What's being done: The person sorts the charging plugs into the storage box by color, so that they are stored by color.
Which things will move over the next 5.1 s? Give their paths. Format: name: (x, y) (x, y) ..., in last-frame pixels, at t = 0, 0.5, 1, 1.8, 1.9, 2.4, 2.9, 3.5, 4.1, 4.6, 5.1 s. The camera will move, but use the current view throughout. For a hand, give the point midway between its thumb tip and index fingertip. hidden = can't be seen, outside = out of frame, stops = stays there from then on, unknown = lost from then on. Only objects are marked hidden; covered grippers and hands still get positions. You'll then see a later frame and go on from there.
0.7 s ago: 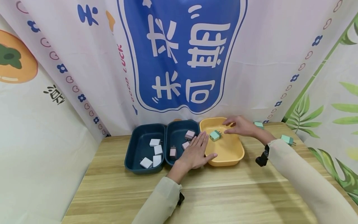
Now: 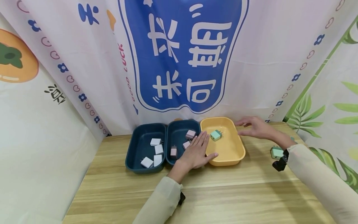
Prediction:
green charging plug: (277, 152) (277, 152) (277, 152) (277, 152) (277, 152) (276, 153) (276, 153) (276, 152) (274, 150) (271, 148) (268, 145)
right hand: (232, 130) (241, 133) (249, 138) (262, 148) (263, 148) (268, 151) (269, 153) (268, 153) (267, 150) (264, 147) (260, 144)

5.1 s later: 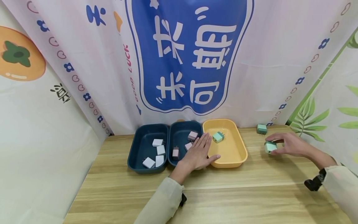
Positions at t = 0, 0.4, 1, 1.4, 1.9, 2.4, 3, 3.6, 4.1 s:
green charging plug: (271, 147) (267, 144) (258, 140) (254, 139) (247, 138) (240, 137) (234, 138) (232, 138) (230, 145)
right hand: (262, 147) (258, 145) (250, 140) (245, 139) (240, 138) (232, 138) (226, 138) stops

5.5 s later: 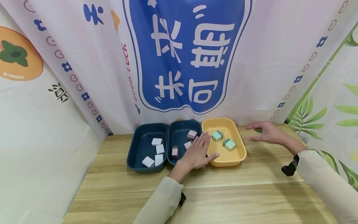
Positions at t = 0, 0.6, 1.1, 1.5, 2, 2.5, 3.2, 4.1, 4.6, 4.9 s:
green charging plug: (289, 142) (289, 142) (289, 142) (289, 142) (288, 142) (288, 142) (287, 144) (283, 147) (276, 145) (271, 143)
right hand: (242, 134) (254, 135) (266, 137) (271, 138) (275, 141) (276, 143) (278, 145) (275, 147) (267, 144) (263, 143)

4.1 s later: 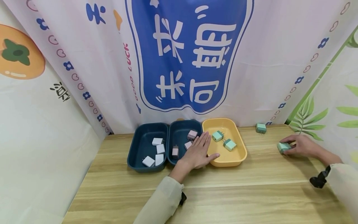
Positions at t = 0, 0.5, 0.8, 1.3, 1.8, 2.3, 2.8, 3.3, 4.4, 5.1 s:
green charging plug: (284, 147) (277, 145) (272, 143) (264, 140) (258, 139) (255, 139) (250, 140) (246, 143) (237, 147) (232, 156)
right hand: (276, 148) (268, 145) (263, 143) (257, 140) (250, 139) (246, 139) (243, 141) (238, 143) (230, 148) (232, 143)

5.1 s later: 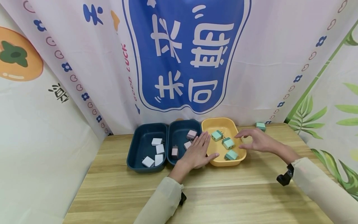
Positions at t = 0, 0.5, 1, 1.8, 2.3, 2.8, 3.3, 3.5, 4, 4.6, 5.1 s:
green charging plug: (261, 126) (261, 126) (261, 126) (260, 128) (260, 128) (260, 128) (260, 129) (260, 130) (260, 132) (260, 134) (259, 136)
right hand: (232, 143) (237, 137) (244, 131) (252, 129) (250, 129) (250, 129) (250, 130) (250, 131) (251, 133) (251, 135) (250, 137)

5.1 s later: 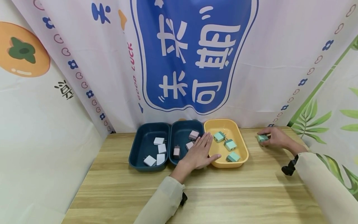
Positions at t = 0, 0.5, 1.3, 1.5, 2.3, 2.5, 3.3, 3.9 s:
green charging plug: (262, 138) (261, 138) (256, 133) (255, 132) (242, 133) (239, 134) (228, 140) (224, 145)
right hand: (253, 139) (251, 139) (247, 134) (246, 133) (233, 134) (230, 135) (220, 140) (216, 145)

